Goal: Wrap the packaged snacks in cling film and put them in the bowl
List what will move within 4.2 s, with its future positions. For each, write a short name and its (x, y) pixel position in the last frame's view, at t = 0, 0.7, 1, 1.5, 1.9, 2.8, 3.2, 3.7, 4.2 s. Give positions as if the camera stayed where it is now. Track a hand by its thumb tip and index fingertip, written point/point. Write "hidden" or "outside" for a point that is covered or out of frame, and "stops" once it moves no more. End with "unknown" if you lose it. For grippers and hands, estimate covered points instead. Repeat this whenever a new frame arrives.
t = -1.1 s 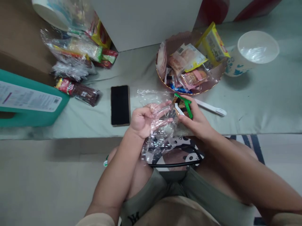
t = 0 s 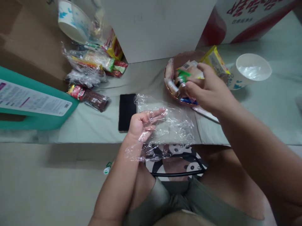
clear cling film sheet: (163, 127) (162, 134) (177, 133) (177, 131) (174, 129) (193, 137) (188, 132) (187, 126) (188, 125)
left hand: (149, 123)/(145, 122) (146, 131)/(140, 131) (154, 125)/(146, 124) (148, 125)/(144, 121) (200, 152)/(200, 150) (184, 136)/(183, 127) (156, 110)/(158, 110) (155, 96)/(147, 106) (151, 99)/(148, 106)
right hand: (185, 87)/(189, 65) (186, 136)/(187, 118) (204, 113)/(197, 119) (207, 113)/(203, 121) (203, 111)/(200, 118) (214, 109)/(208, 112) (217, 108)/(220, 103) (230, 102)/(227, 105) (239, 100)/(234, 107)

